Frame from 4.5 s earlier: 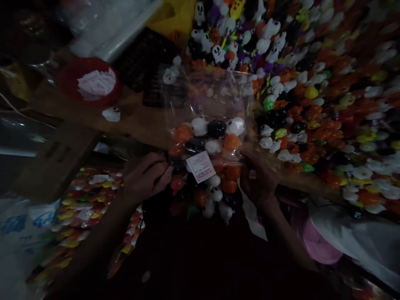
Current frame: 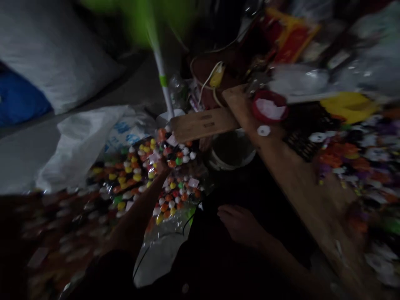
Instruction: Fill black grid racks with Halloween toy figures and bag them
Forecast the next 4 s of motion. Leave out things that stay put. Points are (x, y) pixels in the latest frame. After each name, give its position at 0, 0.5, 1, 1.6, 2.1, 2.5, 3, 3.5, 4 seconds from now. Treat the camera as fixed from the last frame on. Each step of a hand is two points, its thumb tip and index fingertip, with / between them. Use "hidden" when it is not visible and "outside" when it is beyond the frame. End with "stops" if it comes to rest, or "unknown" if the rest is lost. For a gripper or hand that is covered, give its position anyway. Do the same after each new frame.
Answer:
black grid rack: (303, 144) (303, 144) (303, 144) (300, 153) (309, 160) (313, 181) (309, 186) (305, 198) (304, 196)
white ghost stick toy: (317, 137) (317, 137) (317, 137) (312, 143) (295, 169) (315, 188) (317, 195) (327, 189) (332, 174)
right hand: (225, 219)/(216, 219) (235, 225)/(227, 221) (263, 215)/(255, 217) (323, 155)/(317, 141) (309, 174)/(304, 161) (322, 202)/(331, 186) (330, 214)/(320, 211) (329, 202)/(322, 196) (324, 177)/(317, 175)

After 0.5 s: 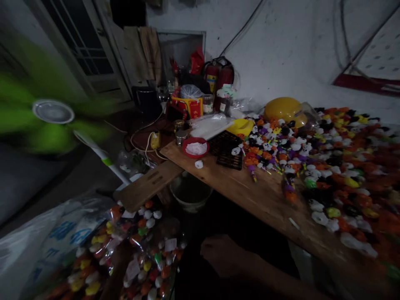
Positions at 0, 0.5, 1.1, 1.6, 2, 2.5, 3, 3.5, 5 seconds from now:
black grid rack: (229, 159) (229, 159) (230, 162) (235, 165) (245, 178) (246, 183) (249, 193) (247, 193) (247, 189)
white ghost stick toy: (236, 152) (236, 152) (233, 152) (230, 176) (250, 182) (256, 186) (256, 178) (252, 167) (309, 177)
right hand: (209, 260)/(203, 260) (227, 230)/(222, 236) (239, 158)/(233, 150) (236, 175)/(231, 168) (256, 190)/(255, 175) (268, 195)/(265, 197) (260, 187)/(255, 185) (245, 172)/(243, 173) (285, 180)/(282, 182)

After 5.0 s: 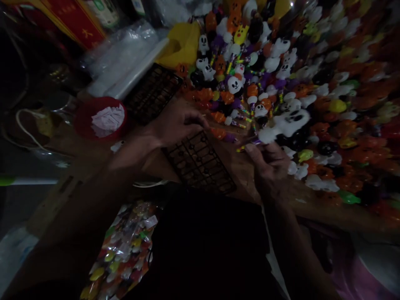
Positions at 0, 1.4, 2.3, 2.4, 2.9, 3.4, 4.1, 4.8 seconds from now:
black grid rack: (200, 163) (208, 159) (206, 151) (205, 151) (203, 164) (199, 167) (196, 167) (205, 166)
white ghost stick toy: (289, 124) (167, 126) (164, 129) (164, 127) (162, 134) (172, 130) (177, 133) (182, 148)
left hand: (201, 125)/(205, 129) (173, 145)/(174, 142) (174, 145)/(177, 146) (174, 145)/(177, 146) (174, 152)/(176, 144) (193, 159)/(180, 142) (185, 155)/(181, 142) (185, 150)/(178, 142)
right hand: (247, 143)/(244, 145) (173, 139)/(177, 142) (173, 141)/(174, 141) (173, 140)/(174, 140) (171, 145)/(173, 144) (178, 143)/(182, 143) (181, 145)/(183, 145) (244, 138)/(242, 137)

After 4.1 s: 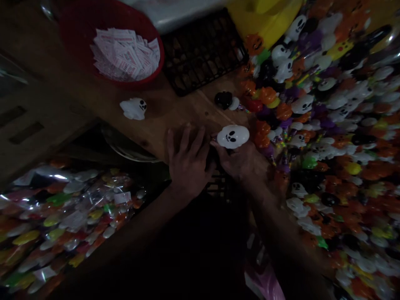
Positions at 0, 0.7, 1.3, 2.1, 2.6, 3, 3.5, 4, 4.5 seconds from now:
black grid rack: (220, 177) (232, 182) (236, 182) (237, 184) (234, 183) (235, 187) (242, 191) (258, 198) (271, 198)
white ghost stick toy: (233, 137) (237, 163) (237, 163) (237, 163) (237, 163) (237, 163) (237, 163) (232, 160) (227, 157)
orange pumpkin toy with purple collar: (262, 136) (262, 136) (272, 142) (275, 159) (271, 146) (253, 141) (248, 150) (244, 157) (238, 149)
orange toy with white collar: hidden (266, 131) (266, 131) (266, 131) (266, 131) (266, 131) (266, 131) (266, 131) (258, 135)
left hand: (211, 156)/(213, 138) (216, 152)/(209, 137) (217, 157)/(211, 149) (216, 161)/(216, 155) (216, 160)/(214, 154) (217, 160)/(214, 152) (216, 166)/(217, 152) (255, 165)/(270, 153) (248, 156)/(262, 140)
right hand: (211, 143)/(211, 142) (277, 165)/(271, 161) (258, 165)/(251, 165) (253, 167)/(244, 167) (246, 163)/(241, 160) (232, 154)/(228, 150) (235, 159)/(228, 157) (254, 160)/(248, 151) (269, 151)/(267, 145)

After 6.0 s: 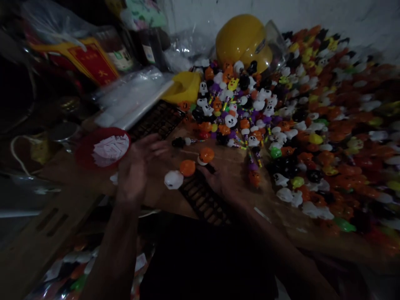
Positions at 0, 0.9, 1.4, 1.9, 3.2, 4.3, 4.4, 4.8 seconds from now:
orange toy with white collar: (206, 155) hidden hidden hidden (212, 152) (220, 146) (221, 147) (226, 150)
black toy with white collar: (179, 142) (186, 139) (219, 146) (221, 144) (201, 162) (196, 159) stops
right hand: (198, 165)/(196, 163) (217, 152)/(216, 138) (213, 163)/(205, 158) (210, 165)/(208, 168) (195, 168)/(194, 171) (214, 162)/(216, 164) (214, 166)/(213, 166) (214, 168)/(212, 172)

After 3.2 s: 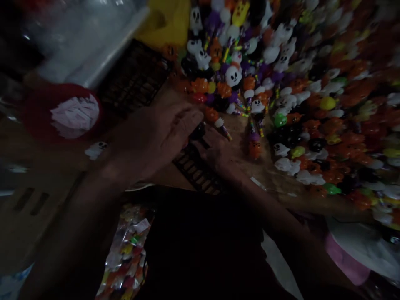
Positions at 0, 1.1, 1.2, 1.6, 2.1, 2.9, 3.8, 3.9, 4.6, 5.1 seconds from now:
black grid rack: (203, 169) (211, 165) (213, 166) (213, 167) (212, 166) (211, 170) (210, 167) (210, 167) (207, 165) (210, 162)
orange toy with white collar: (212, 116) (223, 108) (224, 109) (234, 110) (250, 123) hidden (207, 113) stops
black toy with white collar: (198, 131) (191, 127) (191, 128) (193, 128) (192, 130) (190, 132) (190, 122) stops
black toy with white collar: hidden hidden hidden hidden hidden (223, 105) (223, 105) (223, 105) (230, 117) (225, 137)
left hand: (195, 119)/(196, 114) (194, 134)/(196, 119) (194, 134)/(196, 119) (194, 134)/(196, 124) (194, 134)/(195, 122) (195, 136)/(196, 121) (152, 176)/(141, 168) (167, 179)/(158, 174) (175, 159)/(177, 155) (167, 158)/(160, 155)
right hand: (190, 139)/(190, 143) (213, 131)/(215, 134) (214, 136)/(211, 136) (214, 137)/(210, 143) (223, 143)/(217, 148) unknown

